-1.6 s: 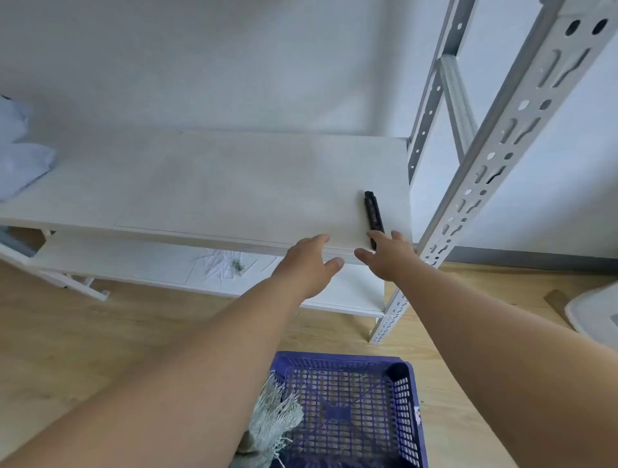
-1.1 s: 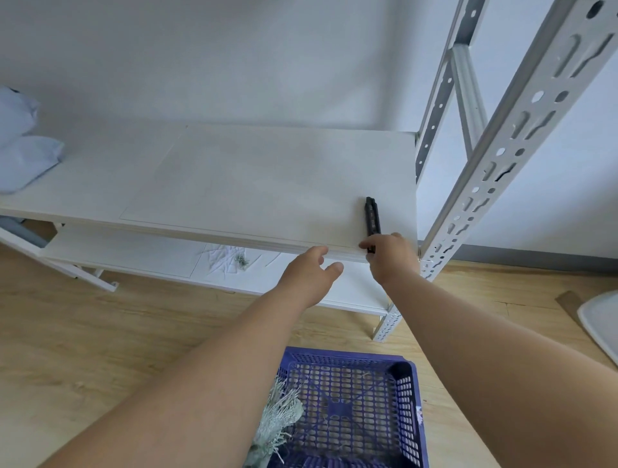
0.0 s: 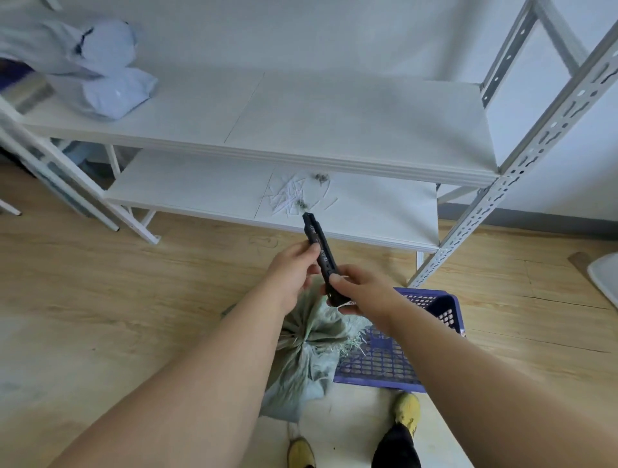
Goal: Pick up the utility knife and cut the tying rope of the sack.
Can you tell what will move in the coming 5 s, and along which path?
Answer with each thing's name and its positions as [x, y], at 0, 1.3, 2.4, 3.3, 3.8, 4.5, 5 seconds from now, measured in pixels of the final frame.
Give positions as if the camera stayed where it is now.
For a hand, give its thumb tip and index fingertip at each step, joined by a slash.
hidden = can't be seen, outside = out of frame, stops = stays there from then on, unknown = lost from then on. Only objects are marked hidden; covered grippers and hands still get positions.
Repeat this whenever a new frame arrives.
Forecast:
black utility knife: [324, 259] [385, 327] [327, 345] [308, 318] [308, 315] [310, 322] [304, 330]
green woven sack: [299, 357] [299, 357] [299, 357] [259, 340] stops
left hand: [317, 247]/[325, 245] [380, 317]/[381, 312] [320, 358]/[317, 332] [303, 340]/[296, 325] [300, 337]/[291, 325] [302, 340]/[292, 325] [299, 340]/[293, 333]
right hand: [330, 276]/[323, 277] [381, 315]/[371, 341] [324, 352]/[323, 345] [300, 324]/[299, 317] [297, 320]/[296, 318] [301, 327]/[296, 325] [297, 336]/[295, 335]

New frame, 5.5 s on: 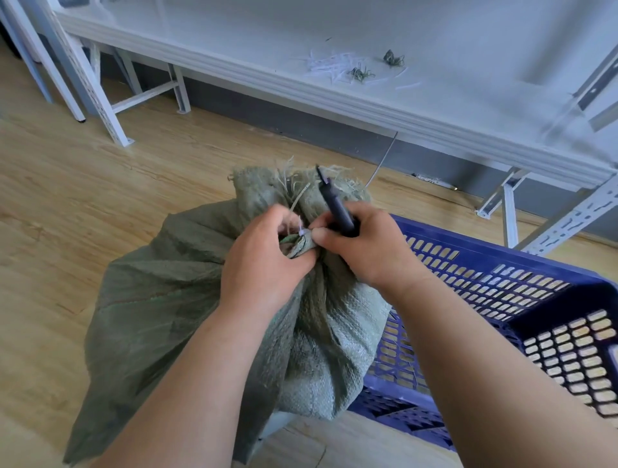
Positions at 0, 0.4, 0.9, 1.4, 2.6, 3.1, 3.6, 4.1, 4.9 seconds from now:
black utility knife: [340, 212] [366, 222] [365, 225] [352, 216] [351, 215] [332, 253] [326, 254] [320, 244] [321, 248]
green woven sack: [217, 299] [214, 308] [218, 301] [217, 304] [212, 306] stops
white zip tie: [303, 232] [316, 223] [315, 216] [310, 223] [306, 220] [297, 219] [296, 219] [286, 221] [285, 220]
left hand: [320, 245]/[304, 227] [317, 241]/[314, 222] [309, 237]/[317, 213] [321, 230]/[318, 221] [310, 220]/[311, 222] [298, 219]/[297, 220] [296, 217]/[296, 220] stops
right hand: [312, 233]/[315, 230] [330, 217]/[333, 219] [336, 222]/[338, 218] [328, 223]/[329, 217] [319, 217]/[328, 219] [321, 251]/[323, 244] [325, 259]/[326, 242] [317, 249]/[321, 242] [318, 250]/[323, 251]

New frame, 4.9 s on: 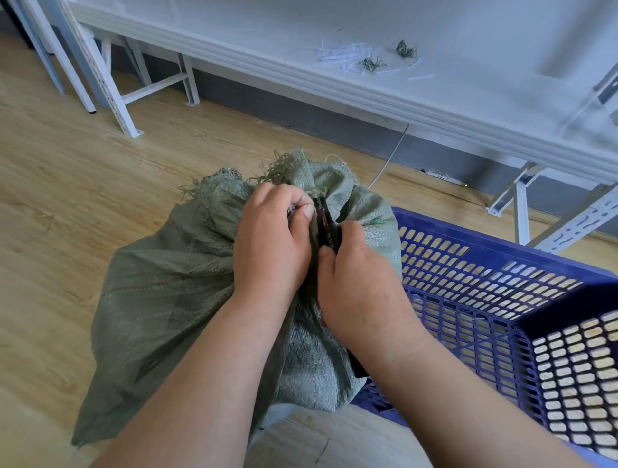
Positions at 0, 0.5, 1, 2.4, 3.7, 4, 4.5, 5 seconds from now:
black utility knife: [329, 236] [327, 226] [328, 237] [321, 231] [319, 218] [320, 219] [322, 221] [322, 230]
left hand: [303, 202]/[307, 206] [302, 199]/[305, 203] [301, 200]/[304, 205] [294, 195]/[297, 198] [297, 196]/[298, 199] [297, 196]/[298, 200] [298, 202]/[301, 201] [298, 201]/[302, 204]
right hand: [326, 238]/[331, 239] [324, 233]/[329, 233] [323, 239]/[329, 240] [318, 233]/[325, 235] [317, 228]/[323, 229] [318, 227]/[323, 228] [320, 225]/[323, 223] [317, 232]/[320, 229]

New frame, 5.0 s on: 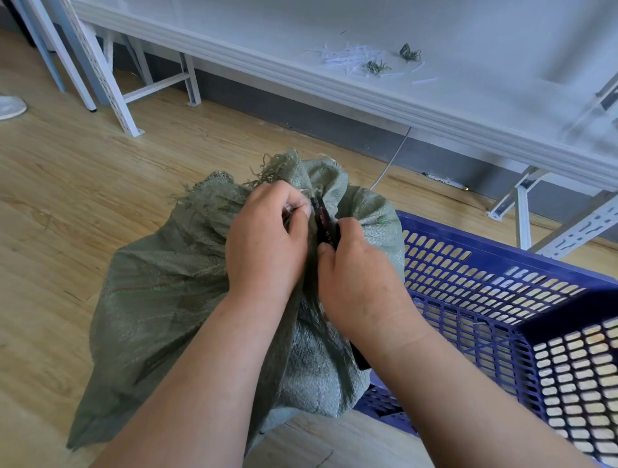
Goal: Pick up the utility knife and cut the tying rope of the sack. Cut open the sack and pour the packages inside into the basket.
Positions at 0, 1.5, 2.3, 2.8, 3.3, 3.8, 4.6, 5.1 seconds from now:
black utility knife: [327, 234] [370, 214] [473, 119] [517, 110] [478, 98] [499, 125] [450, 179] [458, 210]
green woven sack: [217, 294] [219, 289] [326, 273] [495, 176] [495, 176] [495, 176] [495, 176] [327, 308]
white zip tie: [291, 210] [303, 203] [418, 91] [462, 77] hidden hidden hidden hidden
left hand: [302, 204]/[307, 207] [312, 201]/[299, 194] [351, 171]/[326, 133] [450, 71]/[465, 51] [443, 61]/[430, 45] [499, 131]/[486, 150] [454, 207]/[449, 208] [365, 231]/[311, 204]
right hand: [323, 236]/[326, 232] [332, 200]/[347, 201] [437, 85]/[447, 85] [471, 88]/[473, 92] [453, 61]/[457, 85] [494, 105]/[475, 121] [430, 191]/[422, 180] [416, 188]/[426, 205]

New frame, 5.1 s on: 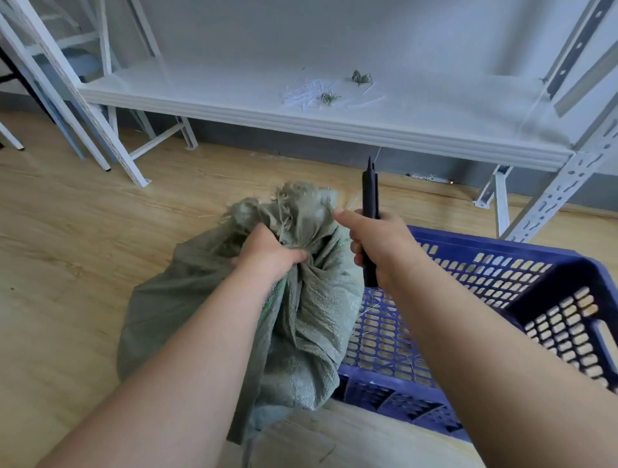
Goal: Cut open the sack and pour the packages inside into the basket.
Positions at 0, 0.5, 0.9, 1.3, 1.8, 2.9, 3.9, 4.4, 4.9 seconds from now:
black utility knife: [370, 222] [399, 260] [386, 300] [393, 283] [345, 282] [377, 227] [398, 235] [410, 204] [524, 21]
green woven sack: [263, 314] [264, 297] [263, 332] [288, 320] [271, 333] [323, 273] [306, 223] [316, 86] outside
left hand: [309, 248]/[268, 231] [385, 288]/[381, 249] [269, 299]/[278, 266] [302, 240]/[314, 234] [253, 287]/[271, 267] [338, 165]/[359, 163] [271, 136]/[287, 132] [297, 88]/[317, 89] [412, 16]/[415, 40]
right hand: [333, 210]/[346, 221] [374, 262]/[375, 250] [368, 307]/[378, 308] [373, 280]/[376, 276] [338, 295]/[344, 273] [351, 211]/[354, 209] [372, 232]/[371, 239] [392, 205]/[398, 202] outside/[414, 37]

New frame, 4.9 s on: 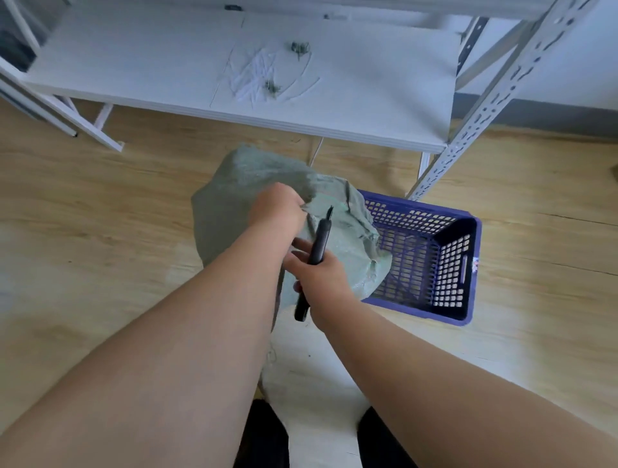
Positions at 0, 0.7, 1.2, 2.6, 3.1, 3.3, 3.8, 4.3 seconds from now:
black utility knife: [314, 262] [407, 237] [441, 228] outside outside outside [583, 211] [527, 219]
green woven sack: [295, 232] [291, 208] [306, 200] [457, 230] [488, 295] [486, 294] [473, 278] [436, 238]
left hand: [295, 209]/[301, 204] [334, 255]/[326, 215] [358, 277]/[361, 246] [455, 210]/[451, 221] [467, 244]/[460, 253] [481, 239]/[472, 245] [484, 235]/[481, 242] [400, 209]/[434, 201]
right hand: [278, 254]/[291, 244] [362, 222]/[382, 237] [395, 222]/[409, 232] [569, 246]/[583, 221] [569, 289]/[582, 265] [588, 259]/[593, 245] [540, 245]/[543, 201] [494, 243]/[510, 239]

